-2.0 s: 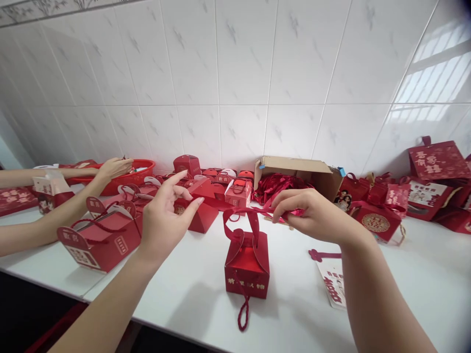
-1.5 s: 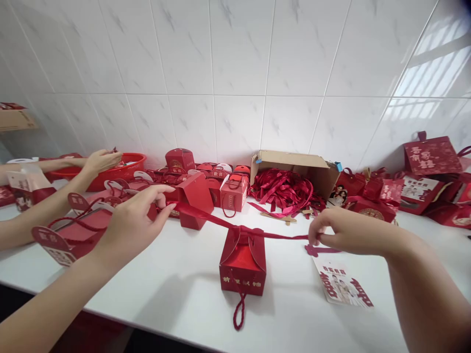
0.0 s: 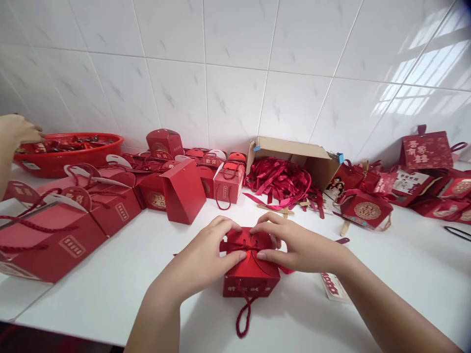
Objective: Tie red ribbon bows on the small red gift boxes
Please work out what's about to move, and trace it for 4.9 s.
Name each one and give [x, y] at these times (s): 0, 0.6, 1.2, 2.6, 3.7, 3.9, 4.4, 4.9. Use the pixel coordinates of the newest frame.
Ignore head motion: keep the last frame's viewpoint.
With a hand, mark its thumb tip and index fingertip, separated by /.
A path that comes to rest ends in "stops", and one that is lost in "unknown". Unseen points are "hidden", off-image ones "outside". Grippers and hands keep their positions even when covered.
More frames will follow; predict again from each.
small red gift box with cord handle: [249, 267] [250, 264] [252, 263] [254, 260] [258, 264] [258, 263] [254, 264] [252, 263]
red satin ribbon: [249, 247] [247, 247] [250, 249] [251, 245] [272, 217] [262, 220] [256, 229] [252, 232]
left hand: [242, 249]/[243, 238] [241, 248]/[242, 236] [245, 250]/[233, 228] [241, 243]/[214, 250] [258, 225]/[255, 230] [248, 219]/[242, 211] [239, 227]/[229, 227] [239, 242]/[218, 256]
right hand: [259, 259]/[251, 243] [256, 272]/[252, 241] [264, 261]/[270, 242] [269, 263]/[284, 244] [285, 214]/[288, 233] [273, 226]/[270, 229] [254, 226]/[258, 236] [252, 229]/[257, 232]

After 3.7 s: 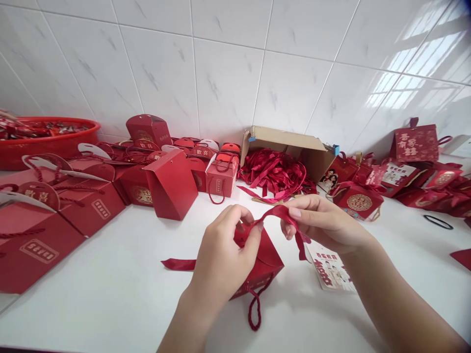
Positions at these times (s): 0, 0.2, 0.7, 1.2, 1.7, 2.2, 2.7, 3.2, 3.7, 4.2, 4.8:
small red gift box with cord handle: [256, 265] [256, 263] [251, 264] [248, 263] [248, 268] [244, 265] [245, 269] stops
red satin ribbon: [271, 215] [259, 218] [254, 228] [248, 231] [238, 236] [250, 212] [256, 230] [251, 238] [253, 239] [242, 236] [239, 234]
left hand: [255, 223]/[252, 229] [245, 218]/[238, 209] [234, 226]/[224, 226] [234, 241]/[212, 258] [241, 229]/[239, 249] [228, 206]/[235, 197] [238, 230]/[239, 237] [241, 235]/[239, 238] [245, 246]/[250, 246] [235, 210]/[243, 221] [246, 238]/[243, 246]
right hand: [286, 212]/[289, 232] [272, 224]/[268, 227] [252, 225]/[255, 235] [250, 229]/[254, 231] [247, 237]/[242, 237] [243, 235]/[248, 252] [246, 229]/[257, 230] [252, 231]/[260, 230] [250, 232]/[264, 230] [247, 231]/[255, 232] [247, 237]/[240, 235]

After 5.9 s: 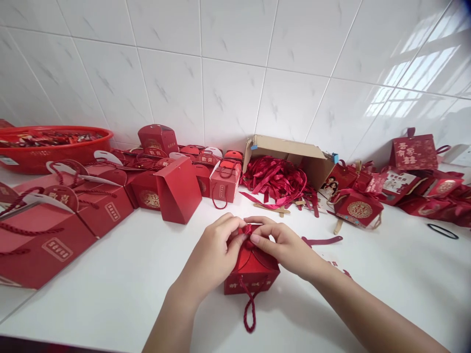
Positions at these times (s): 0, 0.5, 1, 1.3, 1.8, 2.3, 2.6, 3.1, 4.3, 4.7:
small red gift box with cord handle: [250, 266] [248, 258] [241, 268] [240, 269] [243, 269] [243, 265] [245, 266] stops
red satin ribbon: [247, 232] [250, 222] [246, 239] [248, 243] [247, 242] [247, 242] [250, 246] [251, 246] [249, 243] [246, 243]
left hand: [241, 233]/[246, 240] [248, 228]/[249, 230] [237, 231]/[243, 235] [238, 236]/[245, 240] [238, 233]/[243, 238] [230, 228]/[229, 235] [238, 236]/[232, 246] [244, 235]/[238, 246] [248, 234]/[221, 242] [248, 230]/[240, 244]
right hand: [248, 234]/[249, 250] [251, 223]/[246, 237] [260, 239]/[252, 235] [261, 245]/[253, 240] [263, 233]/[241, 234] [260, 244]/[240, 257] [264, 239]/[242, 256] [264, 238]/[244, 258] [266, 230]/[268, 227] [268, 231]/[258, 219]

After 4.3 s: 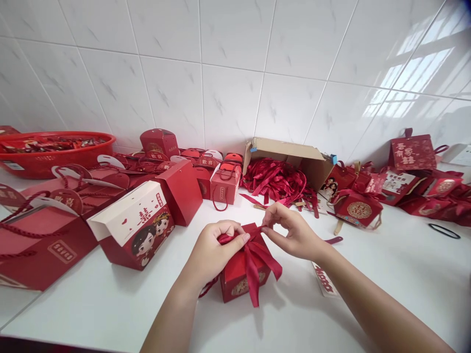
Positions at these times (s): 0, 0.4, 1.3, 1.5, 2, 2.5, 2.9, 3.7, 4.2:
red satin ribbon: [249, 243] [246, 243] [248, 246] [247, 245] [247, 244] [247, 248] [243, 249] [240, 254] [243, 250]
left hand: [248, 234]/[221, 242] [248, 231]/[241, 244] [253, 241]/[249, 247] [253, 245]/[247, 246] [251, 240]/[249, 245] [245, 235]/[235, 245] [238, 222]/[238, 241] [238, 222]/[230, 242] [201, 201]/[213, 206]
right hand: [266, 230]/[268, 227] [268, 231]/[258, 219] [266, 229]/[272, 234] [266, 229]/[271, 232] [268, 227]/[272, 231] [272, 231]/[267, 226] [245, 248]/[242, 252] [248, 253]/[249, 259] [256, 232]/[253, 236]

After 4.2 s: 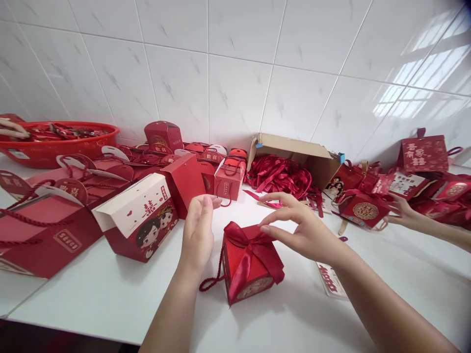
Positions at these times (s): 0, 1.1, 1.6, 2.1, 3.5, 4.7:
small red gift box with cord handle: [249, 267] [354, 203] [420, 239] stops
red satin ribbon: [248, 246] [355, 179] [430, 226] stops
red and cream gift box with cartoon couple: [140, 219] [140, 219] hidden hidden [221, 246] [220, 230]
gold handle strap: hidden [279, 205] [279, 205] [279, 205] [274, 206] [266, 197]
left hand: [207, 195]/[218, 200] [206, 195]/[206, 199] unknown
right hand: [263, 229]/[259, 233] [357, 180]/[353, 183] outside [323, 182]/[319, 175] [261, 209]/[255, 207] [269, 196]/[263, 198]

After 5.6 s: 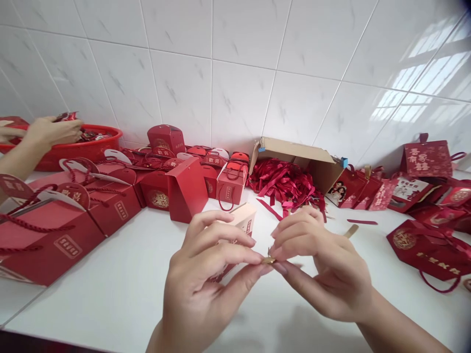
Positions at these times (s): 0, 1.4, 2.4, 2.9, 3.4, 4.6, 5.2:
red and cream gift box with cartoon couple: [232, 235] [232, 235] [225, 244] [224, 247] [241, 246] [247, 253] [258, 253]
gold handle strap: [269, 261] [277, 292] [278, 253] [255, 239] [260, 244] [258, 231] [276, 254]
left hand: [259, 256]/[264, 266] [256, 273]/[272, 285] [228, 238]/[216, 230] [210, 240]/[196, 239] [230, 228]/[235, 220] [243, 232]/[245, 232] [254, 237]/[244, 220]
right hand: [279, 260]/[274, 265] [278, 296]/[280, 300] [276, 253]/[278, 255] [254, 241]/[255, 240] [252, 233]/[253, 237] [254, 227]/[255, 218] [257, 234]/[262, 234]

